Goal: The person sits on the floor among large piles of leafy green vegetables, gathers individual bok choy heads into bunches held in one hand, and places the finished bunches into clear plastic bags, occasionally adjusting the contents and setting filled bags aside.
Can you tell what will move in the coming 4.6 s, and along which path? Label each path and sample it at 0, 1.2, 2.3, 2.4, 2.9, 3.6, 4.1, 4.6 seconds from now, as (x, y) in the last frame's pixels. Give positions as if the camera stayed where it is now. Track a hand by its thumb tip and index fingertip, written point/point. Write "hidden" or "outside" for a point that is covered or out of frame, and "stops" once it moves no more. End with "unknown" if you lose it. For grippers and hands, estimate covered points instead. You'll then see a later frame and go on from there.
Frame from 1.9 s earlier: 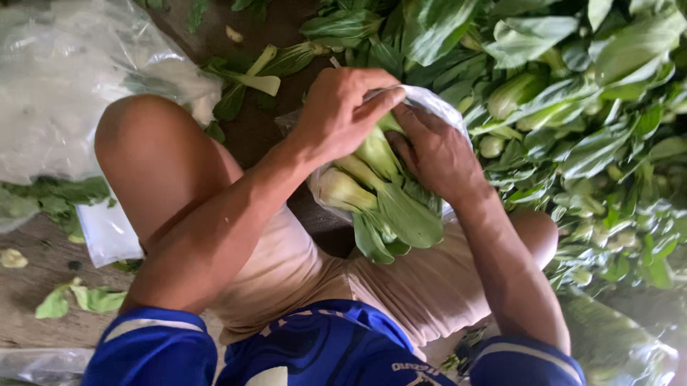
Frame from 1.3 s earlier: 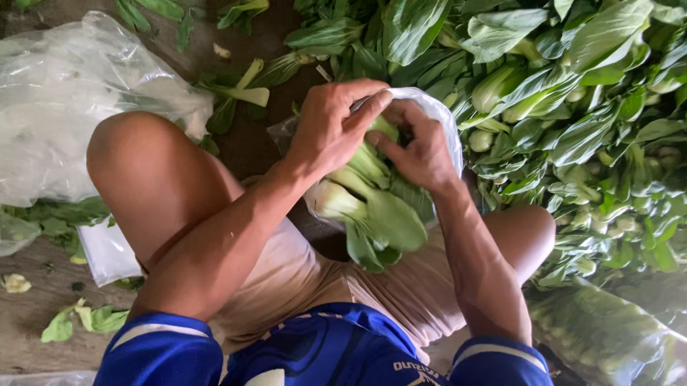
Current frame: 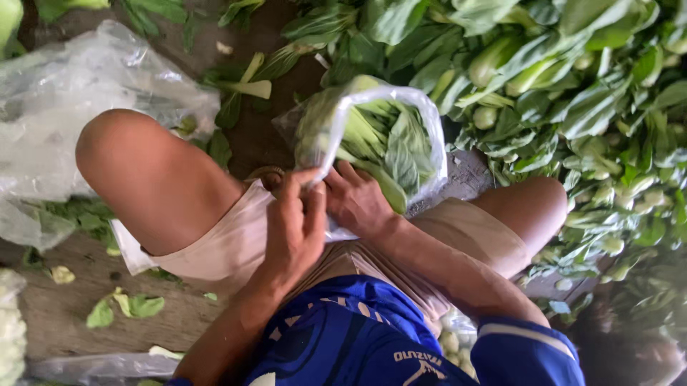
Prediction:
clear plastic bag of bok choy: (370, 152) (401, 187) stops
bunch of bok choy: hidden hidden (398, 49) (421, 75) (360, 32) (353, 31) (414, 89) (395, 53)
left hand: (324, 188)/(320, 173) (419, 173)/(439, 116) (435, 46)/outside (433, 57)/outside (393, 33)/outside (385, 57)/outside (425, 127)/(448, 1) (426, 104)/(418, 3)
right hand: (323, 200)/(312, 183) (537, 48)/(586, 26) outside (498, 23)/(517, 1) outside (603, 34)/(655, 4) (541, 90)/(598, 52) (499, 110)/(561, 59)

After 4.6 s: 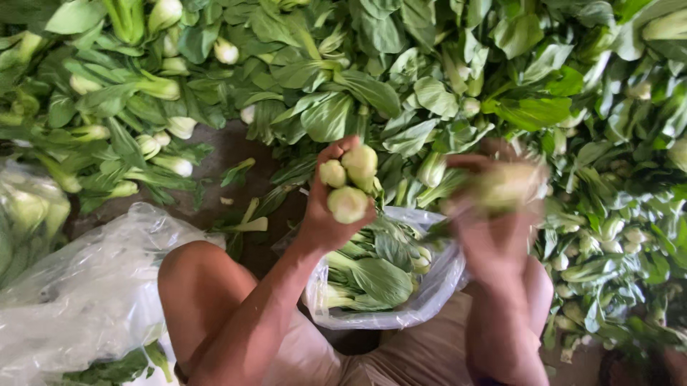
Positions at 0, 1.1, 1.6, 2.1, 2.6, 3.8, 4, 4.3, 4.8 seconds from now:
bunch of bok choy: (349, 182) (323, 209) (329, 201) (322, 201) (324, 201) (336, 219) (297, 208) (312, 225) (324, 217)
left hand: (383, 209)/(355, 151) (360, 236)/(353, 200) (346, 213)/(337, 156) (343, 202)/(339, 161) (344, 207)/(340, 167) (370, 239)/(357, 189) (333, 234)/(320, 185) (335, 250)/(334, 200) (343, 243)/(336, 202)
right hand: (425, 207)/(451, 168) (399, 214)/(386, 176) (461, 222)/(453, 193) unknown

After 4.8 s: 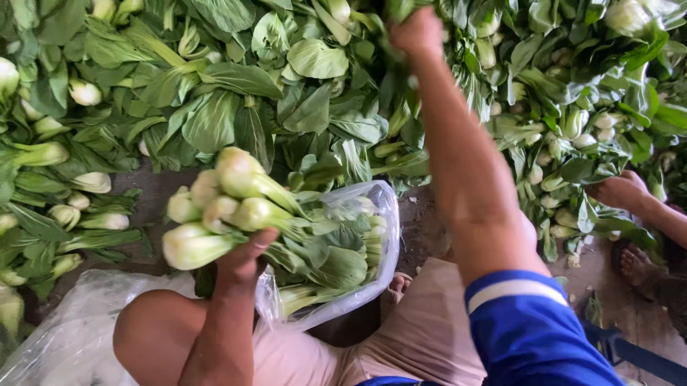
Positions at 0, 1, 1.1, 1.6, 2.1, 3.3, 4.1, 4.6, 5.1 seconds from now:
clear plastic bag of bok choy: (328, 255) (328, 255) (328, 255) (328, 255) (328, 255) (328, 255) (322, 251) (348, 257) (356, 250)
bunch of bok choy: (245, 214) (245, 202) (239, 201) (217, 202) (221, 208) (317, 269) (205, 346) (353, 271) (353, 265)
left hand: (272, 233)/(256, 194) (297, 218)/(296, 189) (293, 217)/(289, 188) (253, 218)/(243, 202) (248, 219)/(237, 195) (308, 280)/(323, 265) (199, 376)/(213, 354) (354, 291)/(357, 261) (366, 257)/(347, 237)
right hand: (388, 17)/(405, 15) (302, 233)/(274, 144) (300, 224)/(267, 140) (353, 2)/outside (447, 117)/(456, 90) (415, 225)/(357, 201) (367, 223)/(387, 190) (392, 234)/(400, 228) (397, 228)/(411, 228)

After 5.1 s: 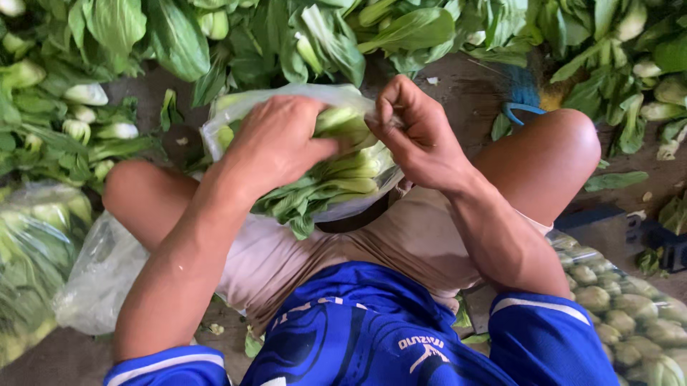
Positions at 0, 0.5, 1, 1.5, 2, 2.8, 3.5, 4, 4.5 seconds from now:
clear plastic bag of bok choy: (306, 152) (298, 149) (302, 148) (322, 161) (338, 159) (342, 156) (299, 142) (285, 137) (248, 129)
bunch of bok choy: (327, 166) (325, 164) (280, 162) hidden hidden hidden hidden hidden hidden
left hand: (340, 156)/(323, 132) (352, 121)/(354, 100) (367, 155)/(350, 118) (339, 203)/(356, 177) (312, 196)/(298, 168) (319, 185)/(327, 163) (364, 144)/(346, 93) (212, 152)/(207, 147) (187, 135)/(165, 109)
right hand: (372, 119)/(386, 120) (373, 107)/(389, 115) (370, 139)/(377, 129) (331, 231)/(316, 224) (330, 234)/(321, 239) (337, 229)/(332, 234) (362, 98)/(378, 110) (397, 103)/(408, 103) (262, 34)/outside

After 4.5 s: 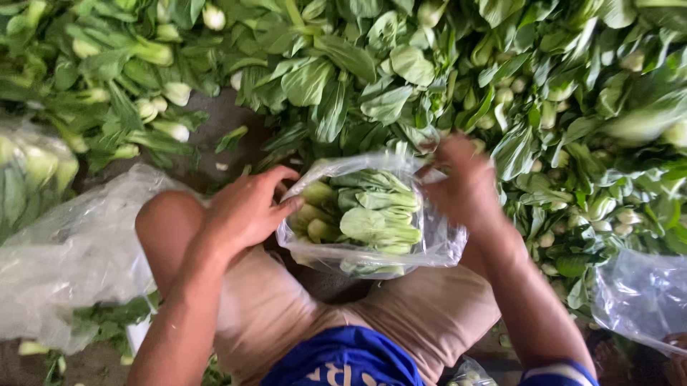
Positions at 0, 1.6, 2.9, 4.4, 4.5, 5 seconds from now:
clear plastic bag of bok choy: (370, 217) (340, 206) stops
bunch of bok choy: hidden (305, 113) (284, 107) (274, 138) (271, 142) (244, 140)
left hand: (299, 194)/(294, 170) (329, 135)/(306, 80) (317, 144)/(261, 64) (300, 180)/(275, 102) (291, 178)/(268, 107) (255, 155)/(237, 101)
right hand: (412, 175)/(411, 134) (346, 104)/(345, 53) (375, 100)/(392, 88) (312, 165)/(316, 85) (365, 125)/(361, 74) (472, 66)/(504, 43)

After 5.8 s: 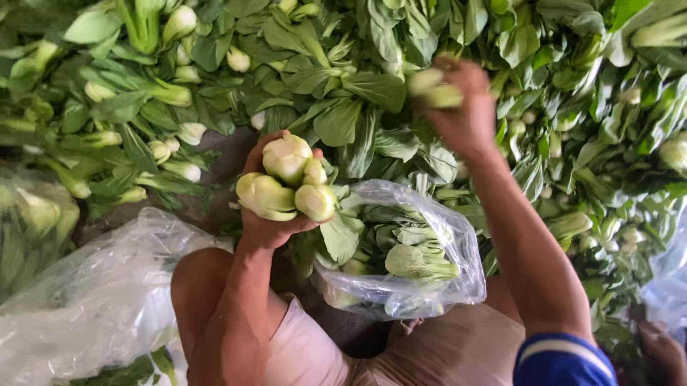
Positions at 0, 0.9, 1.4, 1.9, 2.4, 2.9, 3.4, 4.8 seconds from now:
bunch of bok choy: (292, 188) (294, 204) (275, 174) (279, 175) (287, 169) (324, 173) (324, 179) (508, 258)
left hand: (323, 208)/(279, 132) (334, 231)/(289, 166) (302, 196)/(260, 142) (310, 199)/(266, 139) (321, 190)/(270, 127) (350, 195)/(310, 133) (348, 212)/(309, 151) (441, 308)/(368, 243)
right hand: (421, 107)/(434, 71) (366, 184)/(342, 132) (474, 55)/(471, 45) (458, 49)/(451, 40) (477, 6)/outside (389, 156)/(401, 116) (409, 194)/(403, 123) (473, 301)/(492, 269)

